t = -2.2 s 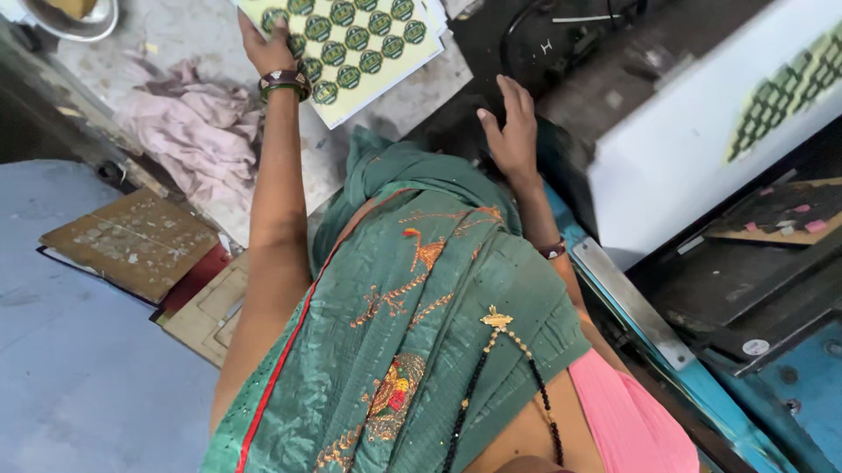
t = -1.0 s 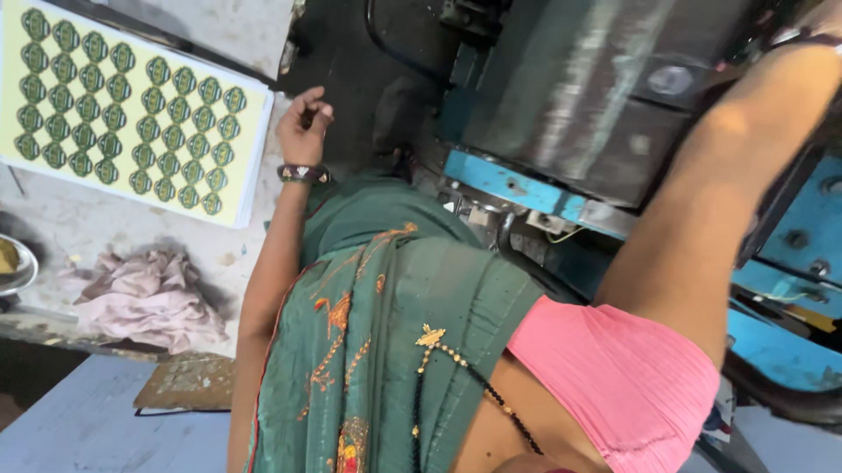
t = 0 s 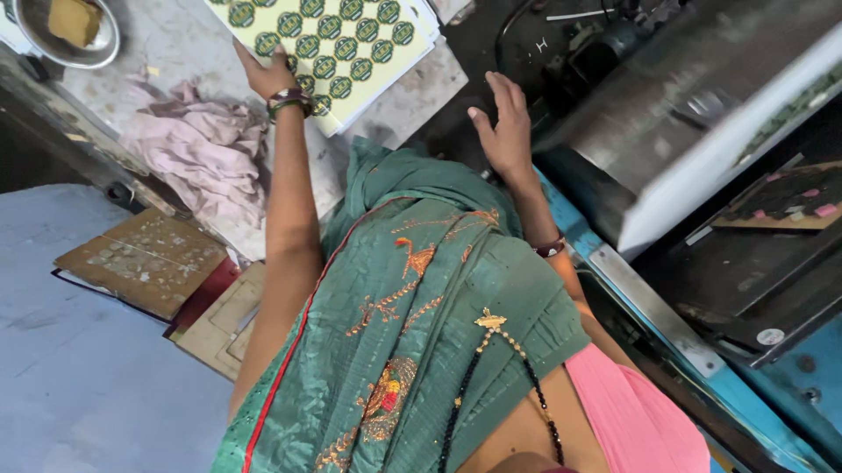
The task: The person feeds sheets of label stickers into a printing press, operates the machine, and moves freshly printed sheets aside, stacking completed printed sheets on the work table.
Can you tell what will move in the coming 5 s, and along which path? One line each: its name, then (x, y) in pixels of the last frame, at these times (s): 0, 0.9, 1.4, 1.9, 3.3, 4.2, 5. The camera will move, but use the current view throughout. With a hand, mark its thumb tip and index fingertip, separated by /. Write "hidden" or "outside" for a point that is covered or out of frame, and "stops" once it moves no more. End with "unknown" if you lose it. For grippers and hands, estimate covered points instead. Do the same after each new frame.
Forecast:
sheet of green label stickers: (329, 33) (259, 3) (259, 3) (259, 3) hidden hidden hidden
sheet of green label stickers: hidden hidden (747, 103) (395, 36) (285, 0) hidden hidden
sheet of green label stickers: hidden hidden hidden hidden hidden (332, 32) (300, 7)
left hand: (277, 34)/(220, 17) (373, 14)/(366, 0) (517, 81)/(524, 56) (338, 9)/outside (492, 89)/(496, 67) (283, 18)/outside outside

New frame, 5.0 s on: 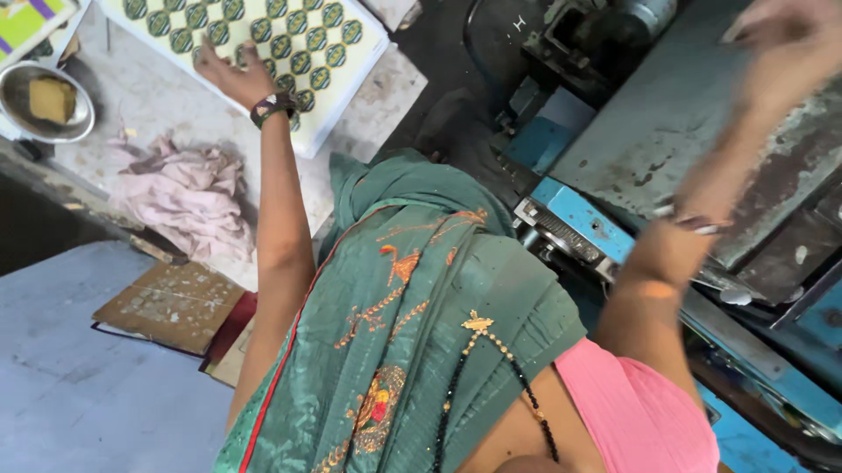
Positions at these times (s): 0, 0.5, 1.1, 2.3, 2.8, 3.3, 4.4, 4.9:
sheet of green label stickers: hidden hidden (434, 19) (220, 46) (220, 46) (220, 46) hidden hidden
sheet of green label stickers: hidden hidden hidden hidden (749, 61) (339, 51) (238, 50) (238, 50)
left hand: (246, 34)/(196, 17) (421, 72)/(417, 54) (367, 15)/outside (428, 32)/(427, 6) (456, 46)/(457, 21) (270, 37)/(226, 19) (339, 37)/(332, 16) (465, 68)/(465, 46)
right hand: (744, 25)/(750, 19) (831, 21)/outside (437, 124)/(445, 79) unknown

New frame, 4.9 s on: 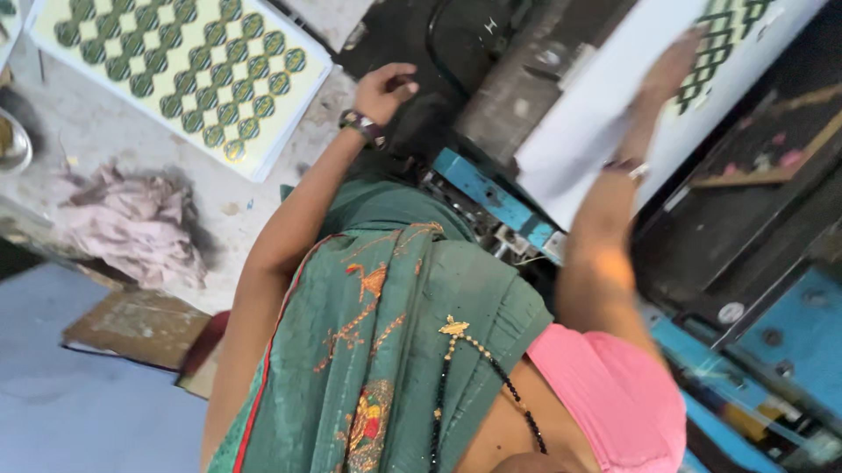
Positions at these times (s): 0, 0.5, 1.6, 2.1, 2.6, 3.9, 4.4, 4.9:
sheet of green label stickers: (717, 39) (321, 59) (184, 81) (184, 81) (184, 81) hidden hidden hidden
sheet of green label stickers: hidden hidden hidden (707, 83) (338, 62) (183, 70) (183, 70) hidden
sheet of green label stickers: hidden hidden hidden hidden hidden hidden (516, 54) (256, 96)
left hand: (422, 82)/(421, 60) (227, 35)/(171, 42) (181, 81)/(95, 87) (363, 80)/(355, 55) (265, 29)/(232, 22) (171, 79)/(119, 65) (430, 55)/(410, 14) (183, 90)/(129, 85)
right hand: (655, 31)/(695, 18) (392, 140)/(392, 110) unknown

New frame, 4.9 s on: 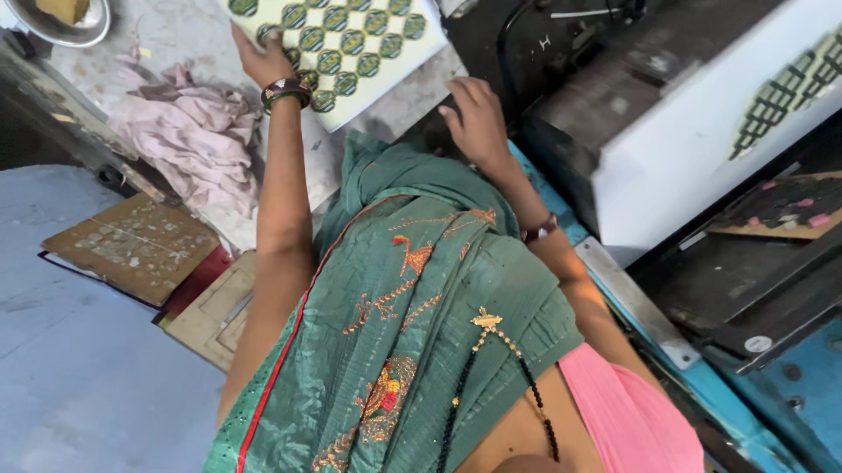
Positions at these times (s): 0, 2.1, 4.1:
sheet of green label stickers: hidden (364, 35) (277, 11)
left hand: (272, 11)/outside outside outside
right hand: (447, 109)/(452, 81) (490, 112)/(501, 82) (472, 120)/(483, 89)

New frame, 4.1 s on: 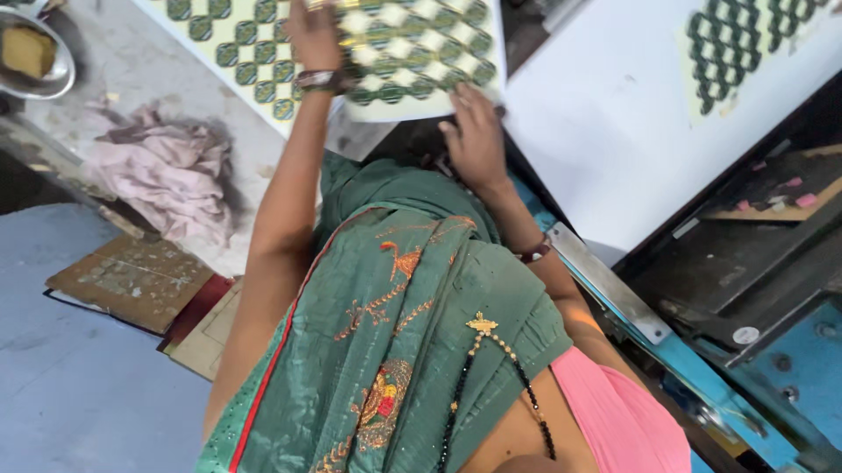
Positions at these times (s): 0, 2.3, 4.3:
left hand: outside (223, 28)/(182, 14) (263, 12)/(219, 1)
right hand: (439, 130)/(446, 99) (449, 183)/(424, 159) (430, 118)/(435, 88)

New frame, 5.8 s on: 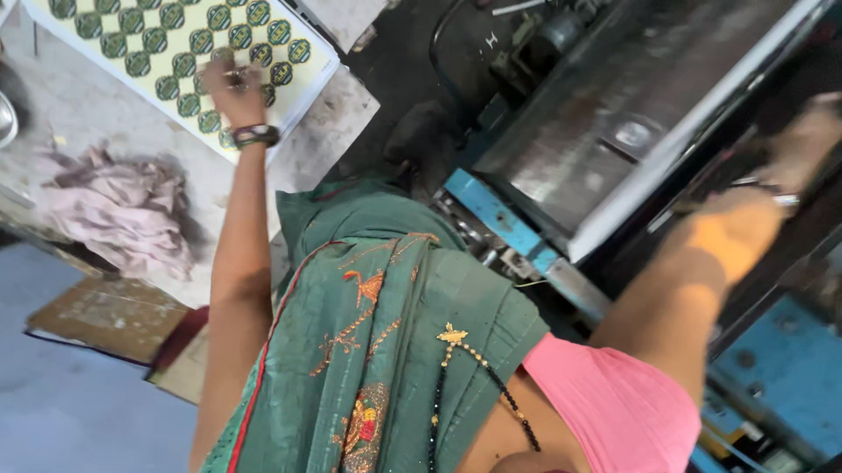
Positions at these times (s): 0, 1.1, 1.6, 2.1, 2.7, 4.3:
left hand: (256, 53)/(219, 33) (180, 68)/(121, 62) (178, 64)/(122, 53) (370, 73)/(361, 45) (294, 20)/(279, 13) (410, 59)/(410, 35)

